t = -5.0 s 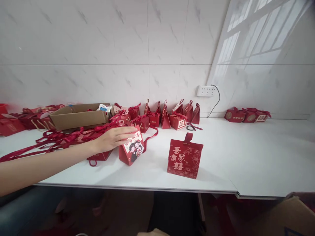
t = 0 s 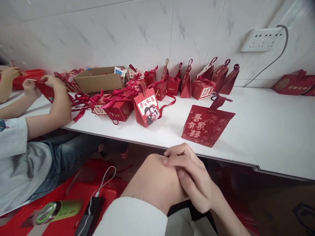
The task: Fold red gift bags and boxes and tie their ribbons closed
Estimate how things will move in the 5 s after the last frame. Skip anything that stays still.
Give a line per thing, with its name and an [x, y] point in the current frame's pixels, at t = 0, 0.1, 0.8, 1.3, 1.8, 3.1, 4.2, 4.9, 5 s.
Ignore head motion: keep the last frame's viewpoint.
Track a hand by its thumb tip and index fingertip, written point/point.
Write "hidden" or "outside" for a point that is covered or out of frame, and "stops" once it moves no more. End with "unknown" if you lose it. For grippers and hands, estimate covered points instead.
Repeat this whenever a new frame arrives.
red floral gift bag with gold characters: [207, 126] [207, 126] [207, 126] [207, 126] [205, 129] [198, 141] [227, 146] [243, 138] [239, 139]
right hand: [182, 172]/[165, 168] [172, 196]/[156, 162] [183, 192]/[171, 175] [213, 131]/[222, 120] [206, 132]/[209, 123] [224, 147]/[205, 130] [241, 154]/[215, 146] [289, 152]/[249, 130] [290, 148]/[245, 128]

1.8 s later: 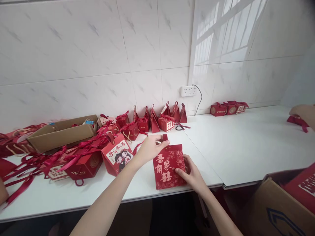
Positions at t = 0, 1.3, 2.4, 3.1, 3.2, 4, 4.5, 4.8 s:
red floral gift bag with gold characters: [170, 167] [157, 186] [181, 183] [190, 170] [189, 171] [277, 227] outside hidden
left hand: [172, 141]/[170, 146] [158, 129]/[150, 136] [151, 132]/[158, 134] [168, 149]/[177, 150] [172, 150]/[178, 149] [239, 169]/[254, 180] [256, 180]/[266, 188] [301, 212]/[294, 202]
right hand: [176, 167]/[177, 156] [180, 184]/[167, 169] [192, 187]/[174, 185] [213, 175]/[197, 159] [213, 171]/[195, 158] outside/[272, 203] outside/[299, 222] unknown

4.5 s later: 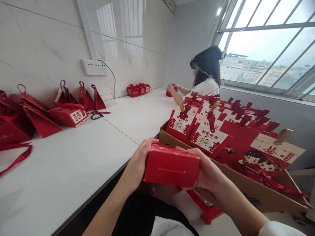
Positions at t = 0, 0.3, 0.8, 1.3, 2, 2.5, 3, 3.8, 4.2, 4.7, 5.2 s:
red floral gift bag with gold characters: [172, 165] [239, 156] [240, 158] stops
red gift bag with cartoon wedding couple: outside outside outside outside outside outside outside [95, 223] stops
left hand: [149, 140]/[157, 141] [170, 143]/[169, 140] [182, 157]/[183, 156] [176, 166]/[178, 163] [182, 181]/[184, 175] [78, 205]/[79, 183] unknown
right hand: [182, 151]/[170, 149] [248, 181]/[248, 157] [243, 165]/[244, 163] unknown

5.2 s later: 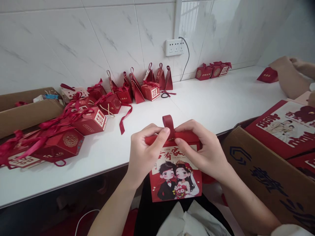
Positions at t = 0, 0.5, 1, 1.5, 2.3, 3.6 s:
red gift bag with cartoon wedding couple: [176, 168] [180, 170] [179, 169] [172, 149] [194, 138] hidden
left hand: [167, 128]/[170, 141] [172, 137]/[176, 134] [173, 137]/[176, 134] [156, 121]/[156, 119] [179, 144]/[173, 127] [190, 142]/[188, 129]
right hand: [178, 140]/[175, 134] [180, 137]/[179, 136] [178, 136]/[175, 136] [183, 149]/[174, 131] [210, 127]/[190, 142] unknown

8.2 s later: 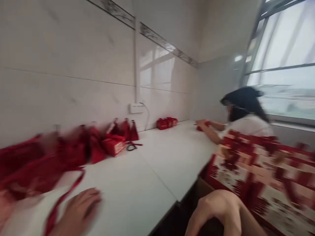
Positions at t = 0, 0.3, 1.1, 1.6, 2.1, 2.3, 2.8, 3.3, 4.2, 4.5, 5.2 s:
small red gift box with ribbon bow: outside outside outside outside [51, 205] [73, 198] [74, 198] [66, 207] [14, 221] [18, 222] [68, 213]
left hand: [93, 203]/[97, 204] [86, 208]/[97, 200] outside outside [24, 193]/[30, 199] [60, 189]/[56, 201] [60, 191]/[55, 200] [27, 197]/[18, 210] [39, 139]/[54, 127] outside/[8, 133] [72, 192]/[79, 191]
right hand: outside [104, 187]/[98, 186] [105, 183]/[102, 187] [105, 184]/[103, 188] [98, 183]/[98, 184] [98, 176]/[101, 183] [93, 182]/[104, 186] [118, 156]/[124, 159] [75, 128]/[71, 127] [98, 138]/[102, 151] [93, 182]/[91, 180]

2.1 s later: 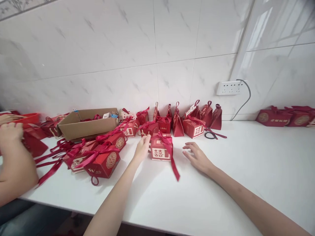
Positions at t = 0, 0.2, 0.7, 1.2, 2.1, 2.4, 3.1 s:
small red gift box with ribbon bow: [161, 148] [174, 152] [176, 153] [173, 156] [178, 155] [181, 157] [176, 161]
left hand: [150, 135]/[151, 139] [165, 141]/[162, 147] [164, 143]/[161, 147] [153, 138]/[150, 142] [167, 104]/[171, 96] [147, 98]/[152, 98] [172, 147]/[176, 150]
right hand: [184, 151]/[182, 151] [187, 146]/[187, 152] [185, 148]/[191, 156] [207, 136]/[213, 142] [190, 98]/[182, 98] [212, 111]/[211, 127] [185, 148]/[187, 147]

